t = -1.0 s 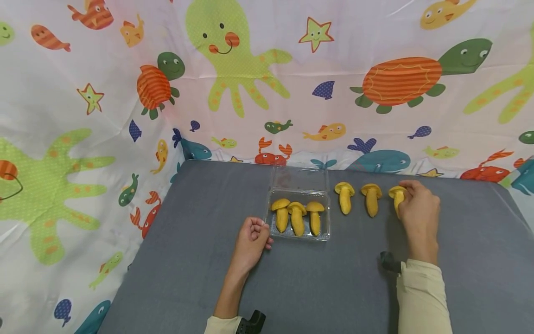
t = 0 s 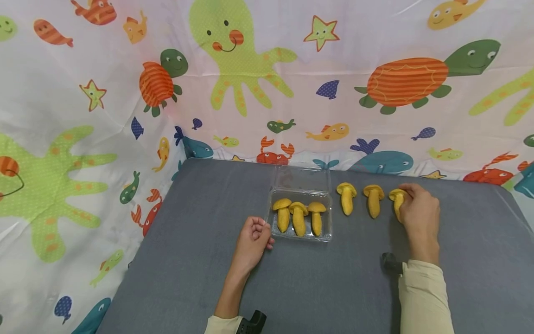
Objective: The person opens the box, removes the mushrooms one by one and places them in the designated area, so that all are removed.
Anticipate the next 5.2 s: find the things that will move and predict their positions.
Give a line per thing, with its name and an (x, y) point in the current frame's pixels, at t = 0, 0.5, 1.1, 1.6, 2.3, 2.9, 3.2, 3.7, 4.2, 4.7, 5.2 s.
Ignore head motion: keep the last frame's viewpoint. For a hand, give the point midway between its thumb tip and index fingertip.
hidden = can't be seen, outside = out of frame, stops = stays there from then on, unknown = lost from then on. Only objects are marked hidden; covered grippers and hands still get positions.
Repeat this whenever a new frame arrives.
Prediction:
right hand: (404, 191) (404, 186) (377, 185) (348, 194) (321, 207) (311, 208) (310, 207) (312, 210) (311, 209) (311, 207) (311, 204)

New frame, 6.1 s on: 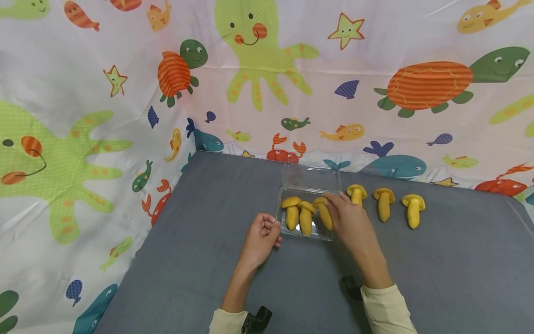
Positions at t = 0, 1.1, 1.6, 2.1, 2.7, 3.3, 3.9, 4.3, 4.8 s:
dark yellow mushroom: (324, 212) (340, 213) (349, 213) (361, 217) (362, 228) (360, 234) (361, 237) stops
right hand: (327, 198) (346, 201) (358, 202) (369, 205) (370, 217) (366, 222) (368, 225) (369, 226) (373, 228)

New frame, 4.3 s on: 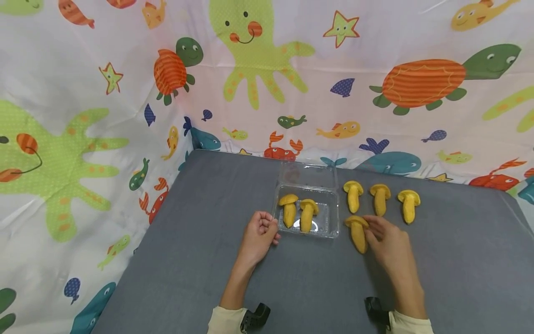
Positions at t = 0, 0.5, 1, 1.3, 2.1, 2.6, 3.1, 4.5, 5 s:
right hand: (365, 222) (369, 224) (375, 222) (373, 214) (346, 200) (323, 202) (318, 204) (314, 203) (314, 202)

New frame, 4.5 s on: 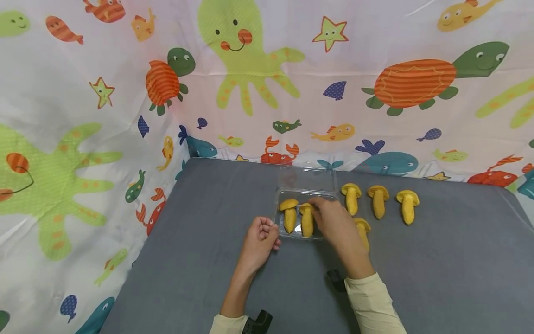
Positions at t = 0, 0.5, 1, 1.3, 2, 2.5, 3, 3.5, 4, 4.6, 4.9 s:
yellow mushroom: (307, 219) (307, 218) (309, 217) (312, 212) (331, 208) (358, 211) (376, 215) (386, 223) (386, 230) (385, 235) (385, 235)
right hand: (312, 207) (311, 206) (312, 202) (316, 197) (337, 193) (364, 196) (383, 199) (392, 207) (393, 214) (393, 220) (392, 220)

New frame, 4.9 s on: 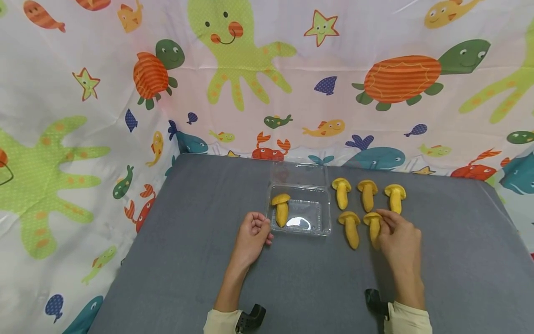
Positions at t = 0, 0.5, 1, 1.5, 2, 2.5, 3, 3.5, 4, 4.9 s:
right hand: (381, 214) (381, 213) (380, 214) (384, 210) (376, 200) (349, 194) (323, 197) (300, 199) (287, 200) (282, 200)

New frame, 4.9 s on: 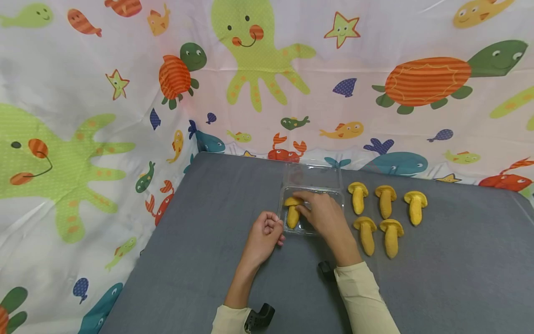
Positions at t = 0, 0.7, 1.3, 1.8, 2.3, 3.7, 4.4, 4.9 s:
short yellow mushroom: (293, 212) (291, 211) (295, 208) (296, 209) (296, 205) (312, 205) (323, 204) (339, 210)
right hand: (296, 202) (296, 202) (298, 200) (299, 200) (300, 197) (318, 195) (330, 195) (345, 200)

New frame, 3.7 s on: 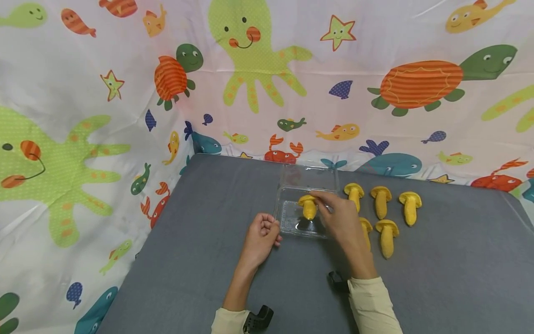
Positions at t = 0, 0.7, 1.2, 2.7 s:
short yellow mushroom: (309, 206) (320, 205) (336, 210) (370, 218)
right hand: (314, 196) (327, 196) (342, 200) (376, 204)

